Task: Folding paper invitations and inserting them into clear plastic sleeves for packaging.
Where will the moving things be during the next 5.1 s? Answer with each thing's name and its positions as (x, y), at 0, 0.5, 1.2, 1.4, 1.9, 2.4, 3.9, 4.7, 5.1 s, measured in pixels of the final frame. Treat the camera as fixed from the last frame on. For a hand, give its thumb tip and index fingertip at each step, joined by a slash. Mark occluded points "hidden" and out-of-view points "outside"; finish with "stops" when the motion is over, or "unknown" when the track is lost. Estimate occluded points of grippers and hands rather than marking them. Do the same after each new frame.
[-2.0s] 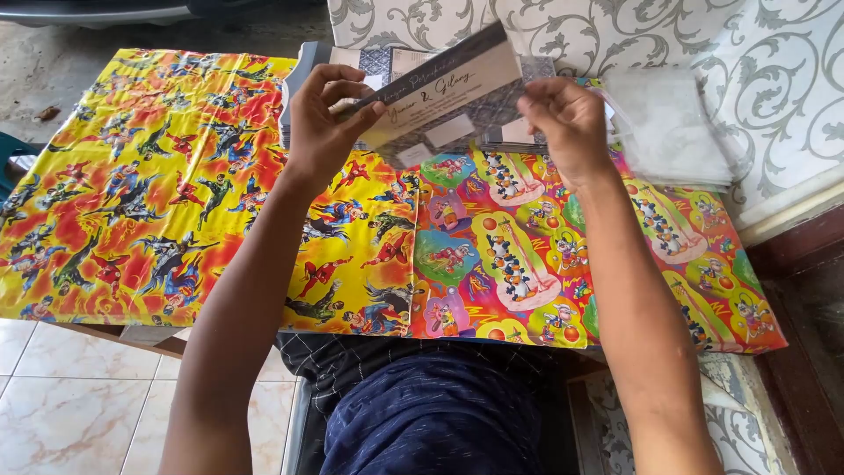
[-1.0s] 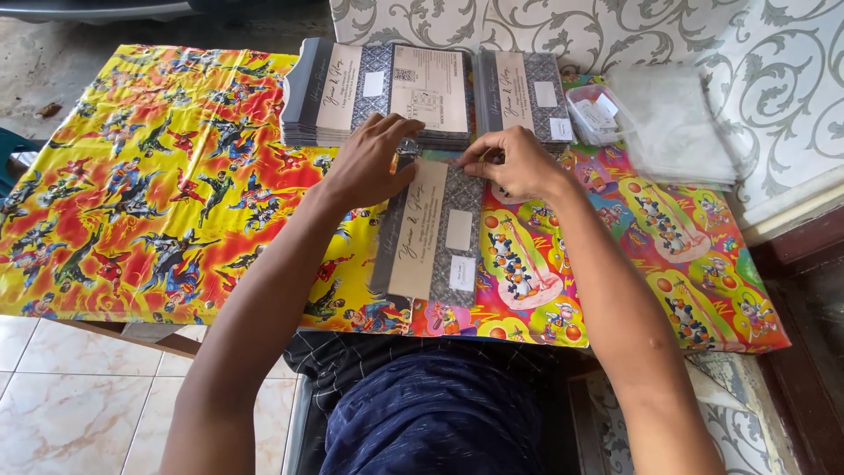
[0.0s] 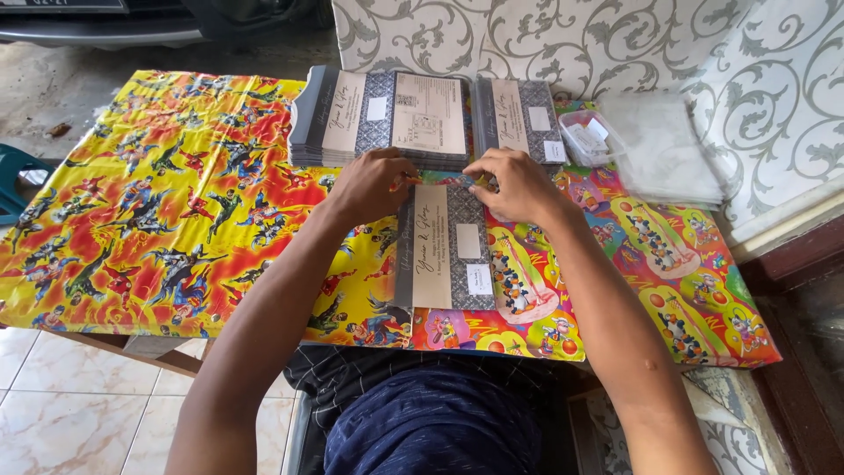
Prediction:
left hand: (407, 183)/(417, 177) (410, 188)/(421, 178) (410, 194)/(423, 183) (409, 193)/(420, 184) (411, 189)/(416, 193) (410, 189)/(412, 195) (385, 200)/(397, 195) stops
right hand: (474, 185)/(470, 176) (473, 193)/(459, 184) (475, 193)/(459, 190) (475, 195)/(460, 192) (474, 198)/(459, 197) (472, 192)/(464, 200) (401, 186)/(413, 183) (444, 193)/(460, 185) (443, 181)/(466, 182)

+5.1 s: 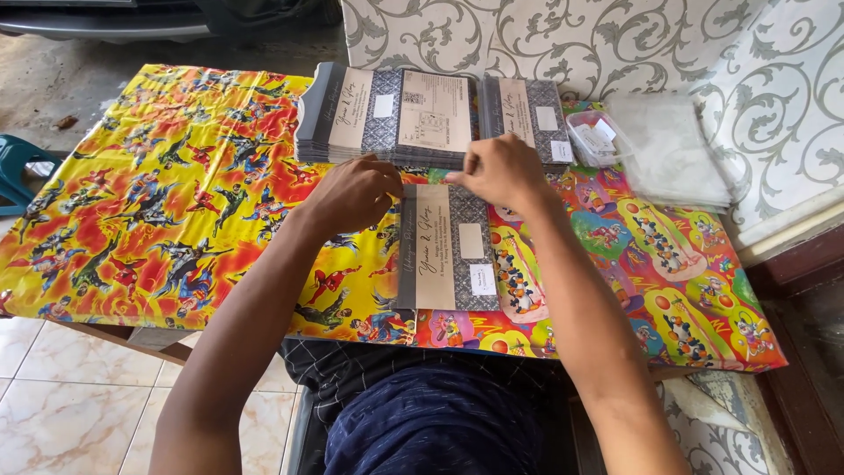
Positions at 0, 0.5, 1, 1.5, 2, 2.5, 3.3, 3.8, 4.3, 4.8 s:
left hand: (388, 196)/(404, 197) (386, 195)/(407, 197) (386, 194)/(406, 198) (387, 196)/(405, 199) (387, 197)/(405, 200) (389, 197)/(406, 201) (389, 196)/(406, 200) (387, 196)/(407, 200) (389, 197)/(409, 202) (429, 213)/(418, 181)
right hand: (451, 179)/(473, 180) (403, 182)/(429, 187) (406, 186)/(435, 186) (435, 191)/(464, 185) (476, 190)/(498, 183) (419, 177)/(448, 184) (402, 186)/(439, 195) (423, 188)/(461, 188) (477, 199)/(498, 189) (453, 215)/(467, 179)

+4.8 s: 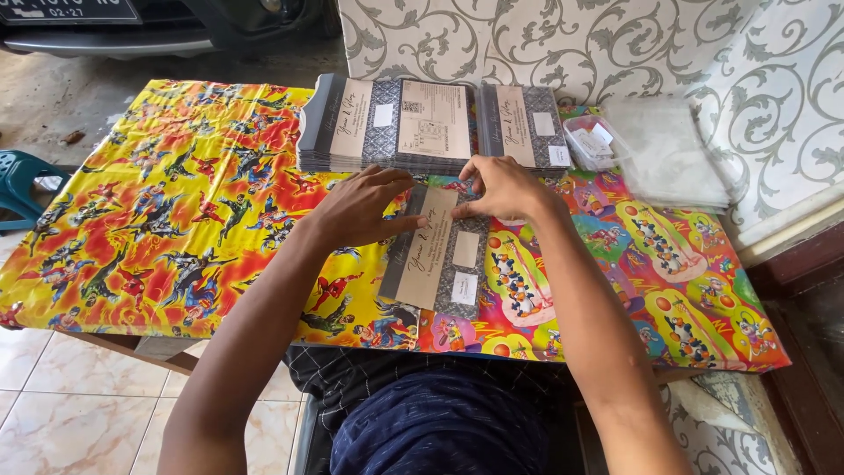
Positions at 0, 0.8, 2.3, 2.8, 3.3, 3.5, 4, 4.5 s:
folded invitation in clear sleeve: (437, 249) (440, 248) (435, 97) (426, 144) (417, 118) (418, 109) (443, 65) (528, 120)
left hand: (428, 219)/(417, 188) (421, 213)/(419, 173) (404, 168)/(402, 141) (402, 169)/(396, 144) (399, 165)/(397, 145) (396, 160)/(392, 140) (410, 131)/(393, 83) (480, 158)/(486, 127)
right hand: (452, 220)/(465, 185) (464, 212)/(467, 190) (476, 146)/(466, 132) (462, 155)/(461, 150) (466, 162)/(464, 145) (468, 162)/(478, 107) (472, 161)/(489, 77) (545, 183)/(568, 127)

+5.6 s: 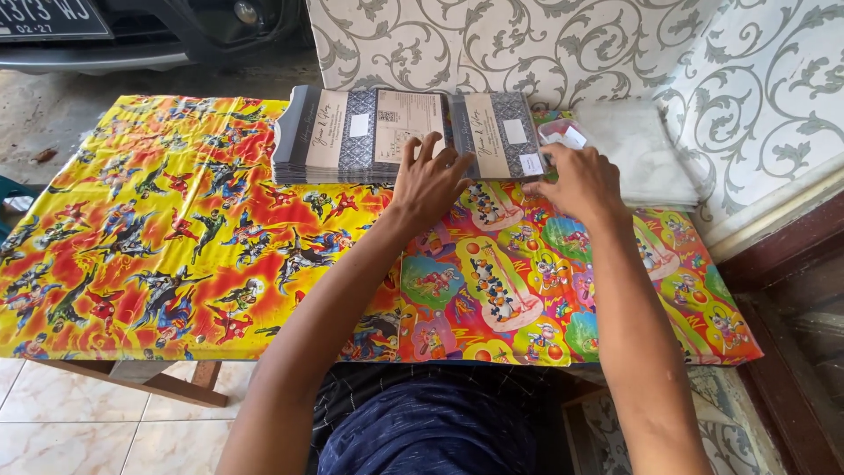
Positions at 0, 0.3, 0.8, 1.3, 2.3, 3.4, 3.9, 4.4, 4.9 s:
paper invitation with scalloped flap: (363, 128) (363, 128) (363, 128) (363, 128) (370, 146) (483, 97) (486, 102) (414, 125) (410, 137)
left hand: (466, 181)/(470, 162) (470, 179)/(477, 165) (464, 180)/(471, 164) (391, 184)/(378, 134) (258, 124)/(268, 130) (303, 172)/(298, 146) (308, 151)/(303, 127) (361, 152)/(366, 143) (360, 159)/(365, 138)
right hand: (530, 187)/(542, 153) (528, 185)/(540, 157) (536, 176)/(539, 162) (522, 161)/(531, 144) (392, 162)/(370, 165) (523, 108)/(523, 102) (524, 113)/(522, 104) (462, 140)/(466, 121) (492, 183)/(481, 152)

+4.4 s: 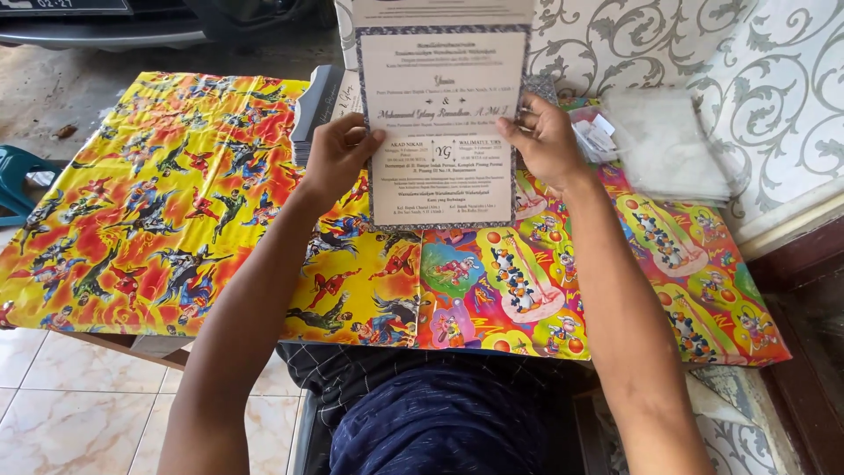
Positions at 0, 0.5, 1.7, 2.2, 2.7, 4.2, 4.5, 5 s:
paper invitation with scalloped flap: (443, 106) (438, 118) (443, 125) (448, 161) (449, 176) stops
left hand: (388, 133)/(393, 123) (386, 139)/(391, 118) (391, 157)/(391, 123) (388, 167)/(388, 127) (391, 196)/(383, 147) (403, 211)/(386, 160) stops
right hand: (492, 123)/(497, 103) (520, 170)/(510, 136) (507, 153)/(514, 129) (500, 180)/(512, 143) (496, 186)/(529, 147) (389, 239)/(438, 230) stops

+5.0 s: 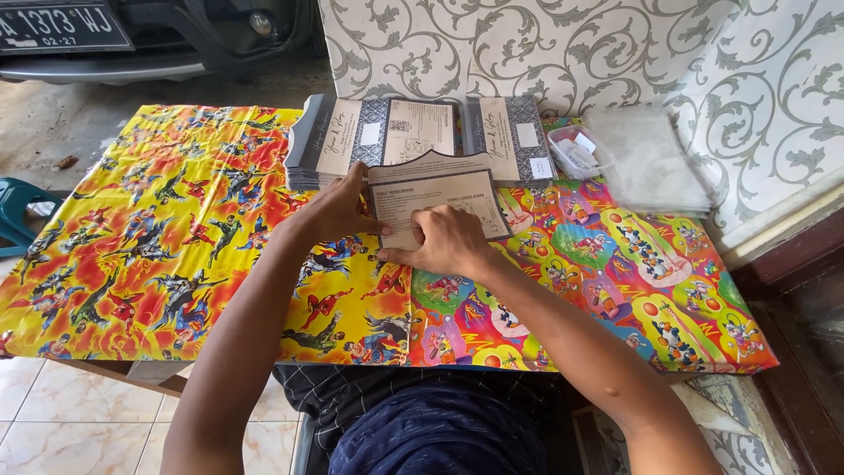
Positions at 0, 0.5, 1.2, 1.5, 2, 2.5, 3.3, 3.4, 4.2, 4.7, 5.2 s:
left hand: (388, 232)/(373, 185) (389, 233)/(374, 186) (388, 234)/(376, 186) (390, 233)/(376, 185) (390, 234)/(377, 186) (391, 233)/(377, 179) (388, 229)/(380, 169) stops
right hand: (380, 258)/(426, 250) (382, 256)/(424, 250) (398, 256)/(430, 247) (413, 250)/(444, 242) (452, 247)/(474, 233) (493, 241)/(508, 223) (489, 228)/(510, 217) (465, 218)/(489, 218) (380, 252)/(431, 243) (374, 253)/(429, 244) (462, 247)/(496, 232)

